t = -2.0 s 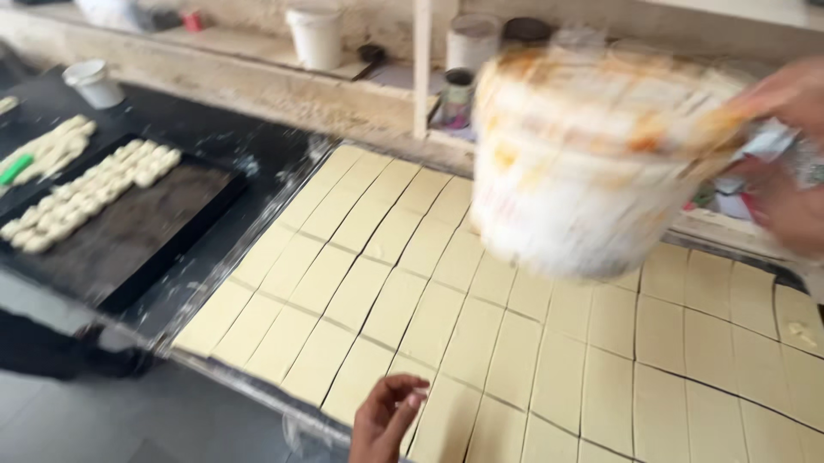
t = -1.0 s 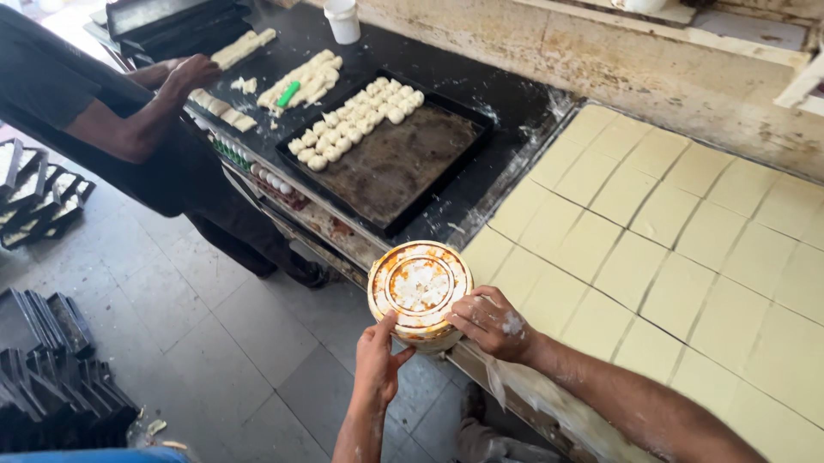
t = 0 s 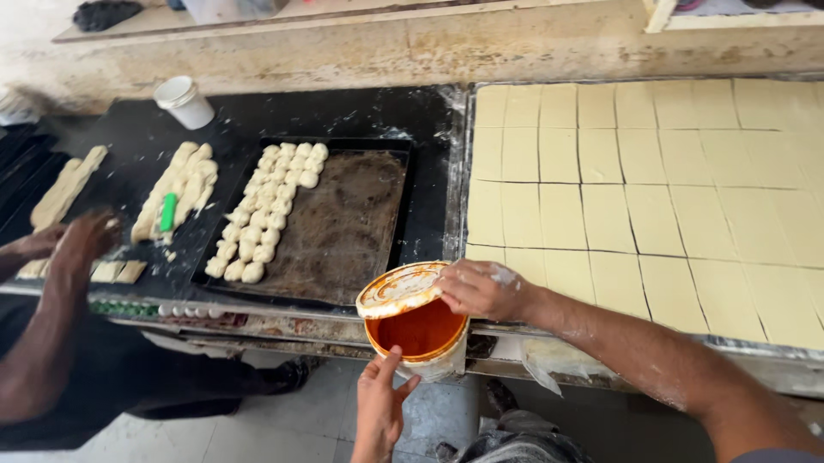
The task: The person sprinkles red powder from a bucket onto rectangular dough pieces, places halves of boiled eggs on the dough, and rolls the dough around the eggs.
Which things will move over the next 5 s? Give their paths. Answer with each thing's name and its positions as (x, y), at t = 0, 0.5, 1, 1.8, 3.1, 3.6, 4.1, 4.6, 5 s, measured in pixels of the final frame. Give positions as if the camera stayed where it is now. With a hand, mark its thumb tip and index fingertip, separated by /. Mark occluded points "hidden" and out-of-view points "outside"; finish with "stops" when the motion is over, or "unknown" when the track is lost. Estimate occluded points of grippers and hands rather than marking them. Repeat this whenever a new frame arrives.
white bucket of red powder: (418, 332) (424, 321) (460, 295) (465, 360) (464, 390) (477, 382) (489, 383) (488, 375) (450, 292)
round orange-stained bucket lid: (406, 288) (524, 116) outside stops
left hand: (393, 345)/(395, 348) (398, 337)/(392, 327) (431, 312)/(427, 306) (465, 410)/(456, 412) (449, 429)/(447, 434) (460, 420)/(461, 427) (470, 416)/(444, 407) (471, 426)/(438, 407) (437, 337)/(417, 327)
right hand: (444, 298)/(439, 284) (578, 115)/(573, 117) (613, 5)/(609, 9) (475, 385)/(473, 366) (512, 262)/(509, 260) (554, 259)/(551, 255) (554, 310)/(548, 305) (488, 412)/(475, 406) (483, 229)/(477, 226)

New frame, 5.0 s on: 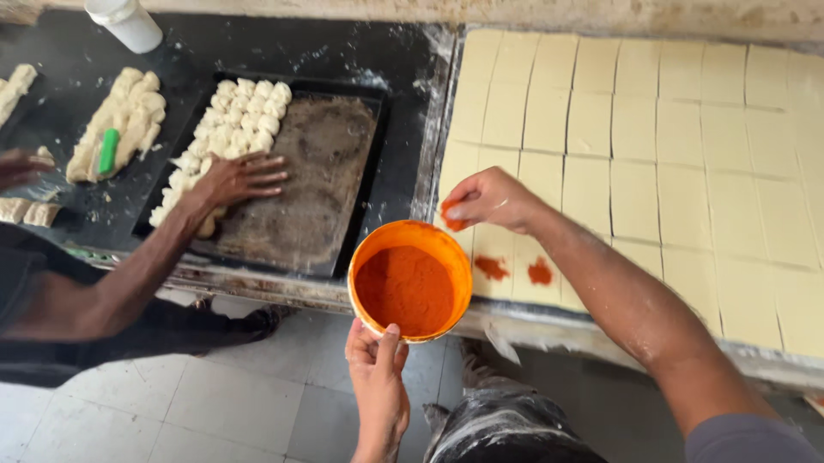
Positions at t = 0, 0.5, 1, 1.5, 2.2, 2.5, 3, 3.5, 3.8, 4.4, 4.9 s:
white bucket of red powder: (411, 282) (393, 212) (396, 173) (401, 140) (438, 72) (450, 71) (437, 71) (439, 80) (438, 103) (471, 120) (423, 154)
left hand: (391, 332)/(371, 316) (380, 248)/(354, 247) (378, 202)/(351, 205) (382, 165)/(360, 170) (424, 93)/(397, 101) (432, 91)/(411, 102) (414, 93)/(401, 99) (415, 104)/(407, 109) (414, 125)/(393, 127) (452, 143)/(446, 152) (405, 187)/(374, 180)
right hand: (454, 213)/(448, 208) (463, 174)/(460, 171) (479, 108)/(478, 106) (471, 43)/(466, 41) (442, 113)/(433, 109) (509, 33)/(507, 34) (552, 51)/(552, 48) (537, 81)/(535, 79) (511, 99)/(510, 96) (467, 163)/(461, 162) (515, 166)/(512, 166)

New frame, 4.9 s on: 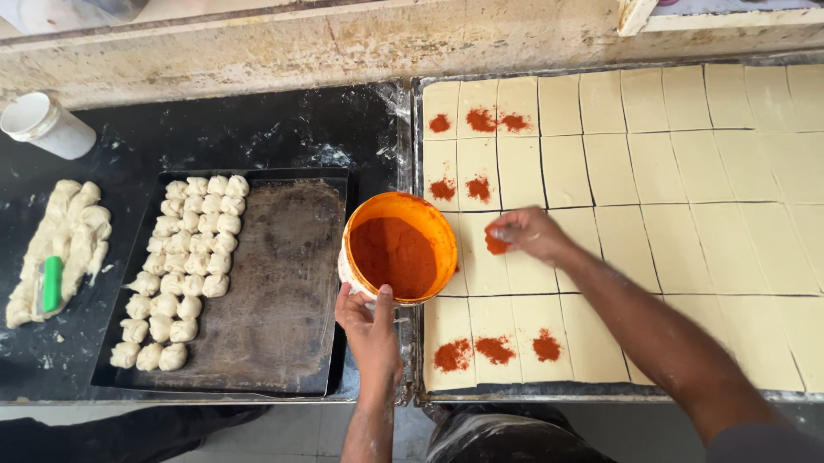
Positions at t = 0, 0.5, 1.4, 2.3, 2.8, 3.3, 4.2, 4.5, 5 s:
white bucket of red powder: (398, 250) (400, 254) (493, 265) (505, 309) (528, 322) (612, 300) (736, 299) (760, 309) (767, 301)
left hand: (387, 294)/(351, 284) (379, 300)/(349, 286) (479, 313)/(438, 294) (492, 362)/(449, 338) (502, 380)/(487, 375) (585, 349)/(572, 350) (728, 342)/(661, 305) (747, 353)/(685, 314) (760, 349)/(687, 312)
right hand: (494, 233)/(490, 232) (520, 235)/(519, 231) (600, 231)/(592, 224) (604, 299)/(594, 293) (637, 316)/(629, 311) (706, 320)/(698, 311) (708, 333)/(706, 325) (724, 341)/(714, 329) (819, 341)/(809, 333)

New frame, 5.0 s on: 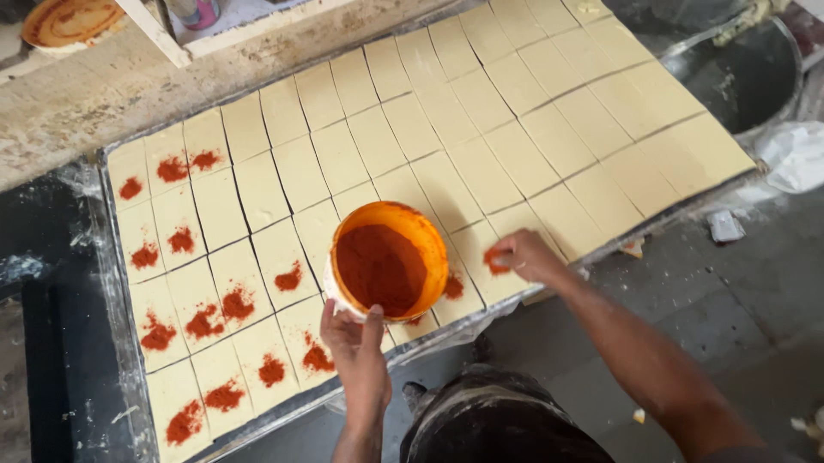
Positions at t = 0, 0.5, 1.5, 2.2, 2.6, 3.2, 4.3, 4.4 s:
white bucket of red powder: (386, 262) (420, 246) (509, 238) (572, 195) (585, 172) (604, 161) (610, 159) (611, 162)
left hand: (376, 313)/(333, 300) (417, 296)/(378, 291) (504, 282)/(456, 263) (559, 234)/(515, 218) (578, 210)/(554, 206) (602, 202)/(589, 199) (612, 205)/(606, 210) (612, 205)/(607, 214)
right hand: (495, 259)/(492, 253) (552, 234)/(547, 228) (609, 212)/(603, 201) (612, 178)/(601, 177) (663, 176)/(654, 175) (708, 143)/(698, 141) (656, 95)/(646, 93) (655, 93)/(645, 89)

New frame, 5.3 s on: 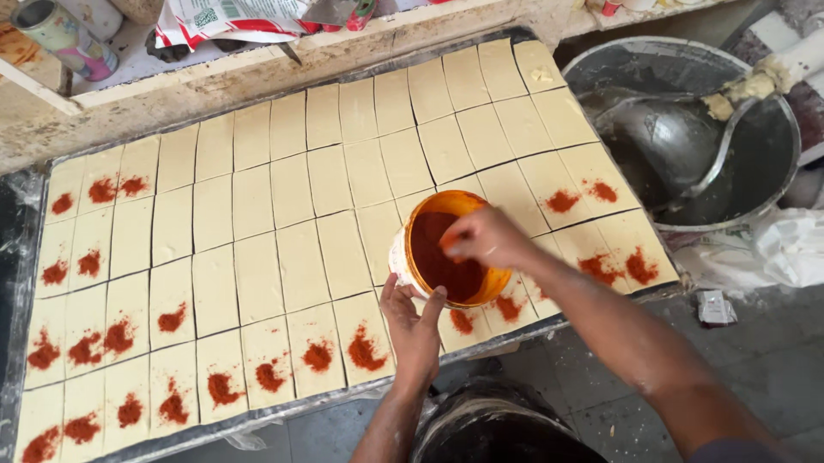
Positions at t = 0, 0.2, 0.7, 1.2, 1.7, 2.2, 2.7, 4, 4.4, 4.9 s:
white bucket of red powder: (451, 250) (438, 250) (362, 268) (323, 300) (279, 324) (293, 315) (265, 308) (98, 318) (102, 278) outside
left hand: (439, 293)/(396, 273) (423, 296)/(383, 278) (351, 321)/(338, 324) (319, 357)/(312, 361) (280, 386)/(269, 403) (294, 368)/(248, 364) (259, 361)/(228, 362) (85, 371)/(61, 370) (90, 325)/(68, 322) outside
right hand: (451, 250)/(447, 243) (502, 198)/(497, 191) (527, 203)/(529, 198) (480, 212)/(475, 209) (399, 243)/(395, 240) (300, 342)/(314, 329) (318, 255)/(316, 251) (138, 299)/(143, 285) (137, 307)/(139, 298) (194, 271)/(198, 268)

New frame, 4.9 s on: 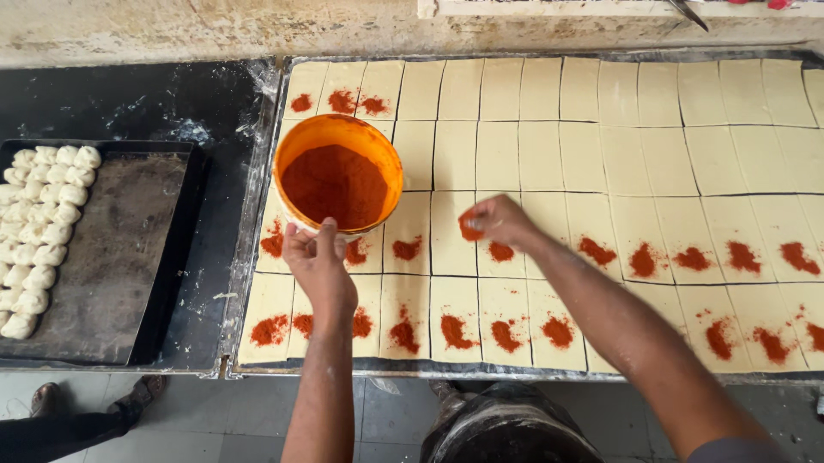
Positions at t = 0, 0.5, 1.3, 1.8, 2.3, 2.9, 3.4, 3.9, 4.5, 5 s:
white bucket of red powder: (337, 175) (295, 181) (363, 182) (413, 128) (440, 124) (390, 129) (385, 144) (462, 152) (481, 158) (461, 175)
left hand: (330, 222)/(302, 219) (286, 234)/(278, 242) (345, 222)/(328, 219) (402, 157)/(366, 150) (427, 156)/(404, 156) (373, 166)/(342, 162) (365, 181)/(351, 180) (447, 185)/(409, 165) (466, 196)/(428, 188) (446, 216)/(433, 212)
right hand: (467, 225)/(463, 222) (444, 161)/(439, 158) (444, 76)/(441, 72) (420, 153)/(421, 141) (460, 120)/(456, 115) (505, 95)/(503, 92) (488, 147)/(486, 146) (467, 177)/(471, 164) (550, 142)/(544, 137) (565, 124)/(562, 121)

